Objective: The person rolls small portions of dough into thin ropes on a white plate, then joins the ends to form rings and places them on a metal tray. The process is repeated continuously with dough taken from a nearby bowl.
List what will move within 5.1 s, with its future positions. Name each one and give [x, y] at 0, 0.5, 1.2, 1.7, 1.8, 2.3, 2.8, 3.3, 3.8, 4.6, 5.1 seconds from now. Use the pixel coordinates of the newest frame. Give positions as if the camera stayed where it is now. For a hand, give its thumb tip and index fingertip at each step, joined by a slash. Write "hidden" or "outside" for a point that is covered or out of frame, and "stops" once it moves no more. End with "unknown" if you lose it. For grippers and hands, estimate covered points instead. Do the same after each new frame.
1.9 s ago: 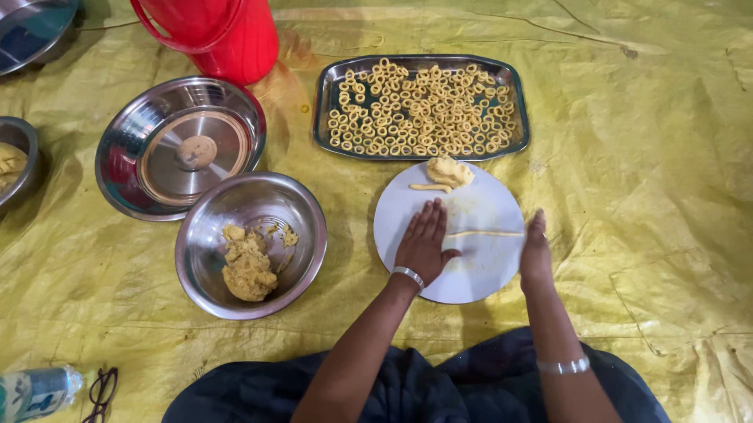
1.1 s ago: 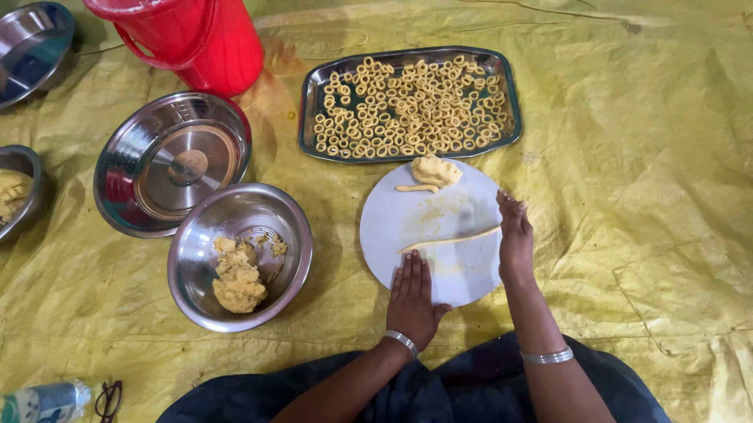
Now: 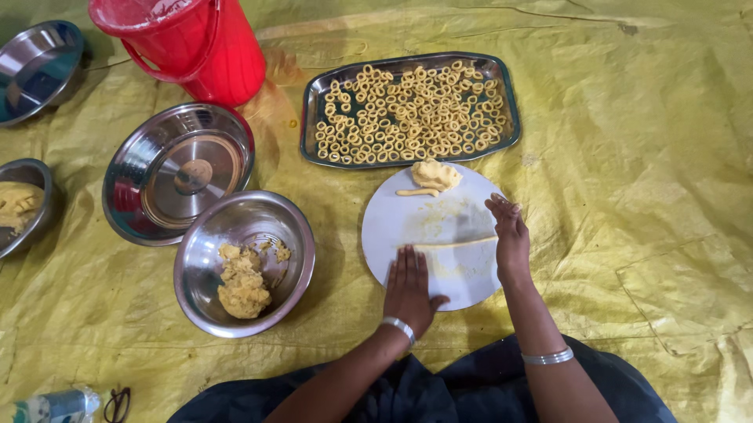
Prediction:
thin dough rope: [449, 244] [443, 231] [444, 231] [439, 230] [441, 237] [441, 240] [443, 244] [444, 242] [440, 236] [403, 243] [399, 244]
left hand: [447, 296]/[417, 253] [465, 287]/[441, 240] [463, 278]/[439, 234] [485, 266]/[461, 223] [487, 281]/[463, 237] [458, 296]/[430, 251] [445, 292]/[416, 247] [436, 289]/[403, 249] [374, 249]/[365, 235] [384, 242]/[399, 237] [396, 252]/[399, 240]
right hand: [516, 206]/[494, 198] [514, 205]/[493, 197] [517, 205]/[494, 196] [518, 204]/[496, 196] [519, 203]/[496, 195] [518, 203]/[496, 194] [516, 205]/[494, 196] [513, 205]/[492, 197] [432, 238]/[426, 236] [423, 248]/[424, 244] [411, 263]/[414, 252]

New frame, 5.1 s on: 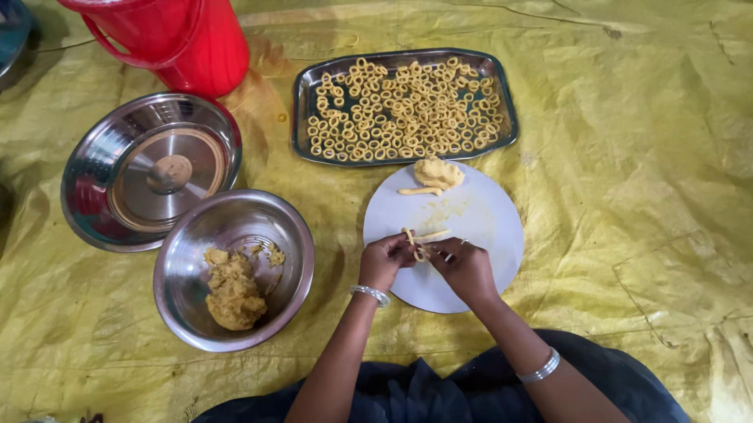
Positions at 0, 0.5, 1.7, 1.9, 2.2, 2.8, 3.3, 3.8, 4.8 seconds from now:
thin dough rope: [418, 240] [421, 239] [422, 244] [421, 241] [421, 241] [426, 243] [434, 242] [424, 242] [418, 239]
small dough ring: hidden hidden [428, 267] [424, 267] [420, 266] [433, 185] hidden hidden hidden
left hand: [412, 247]/[413, 235] [418, 254]/[418, 247] [419, 264]/[419, 240] [422, 265]/[424, 247] [411, 257]/[420, 258] [432, 182]/[433, 185] [419, 235]/[417, 236] [401, 246]/[402, 240] [428, 241]/[420, 231]
right hand: [432, 258]/[434, 247] [434, 257]/[430, 249] [448, 252]/[443, 237] [462, 235]/[458, 222] [472, 226]/[468, 217] [443, 265]/[448, 248] [458, 256]/[459, 251] [469, 258]/[465, 240] [451, 255]/[447, 249]

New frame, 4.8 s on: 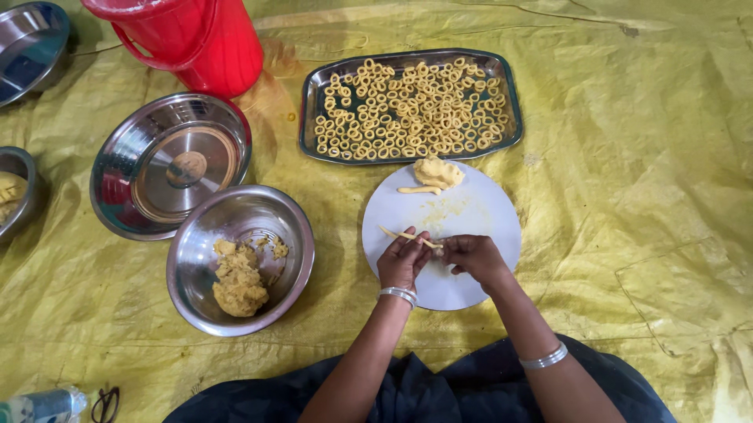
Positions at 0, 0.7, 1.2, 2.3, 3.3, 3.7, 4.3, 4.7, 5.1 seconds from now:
thin dough rope: [412, 237] [416, 237] [422, 239] [427, 238] [437, 236] [433, 235] [444, 240] [431, 236] [434, 246]
small dough ring: hidden hidden hidden hidden [438, 263] [440, 257] [432, 236] hidden hidden
left hand: [420, 240]/[415, 230] [425, 242]/[423, 230] [414, 238]/[419, 240] [427, 243]/[430, 239] [431, 257]/[434, 248] [432, 254]/[436, 251] [424, 226]/[429, 225] [432, 191]/[434, 191] [424, 240]/[427, 241]
right hand: [443, 255]/[440, 249] [447, 237]/[444, 236] [451, 237]/[447, 232] [438, 244]/[443, 231] [457, 246]/[446, 239] [457, 244]/[451, 233] [464, 233]/[463, 226] [451, 248]/[454, 239] [445, 255]/[449, 245]

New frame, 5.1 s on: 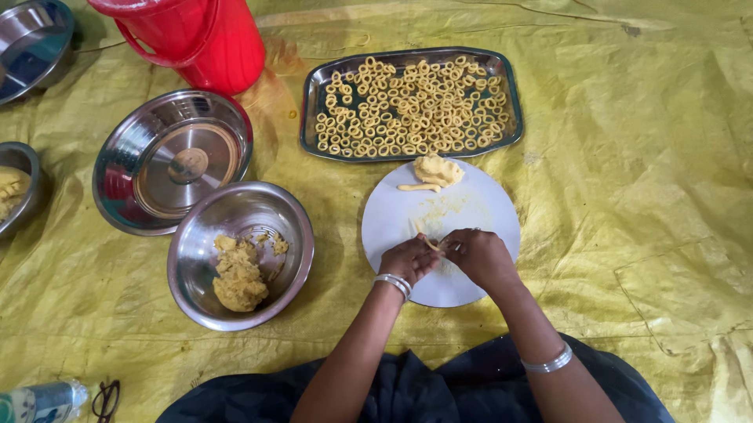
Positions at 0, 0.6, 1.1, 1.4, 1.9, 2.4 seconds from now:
thin dough rope: [432, 244] [420, 233] [427, 237] [429, 241] [430, 245] [427, 247]
right hand: [442, 253]/[446, 244] [444, 240]/[441, 235] stops

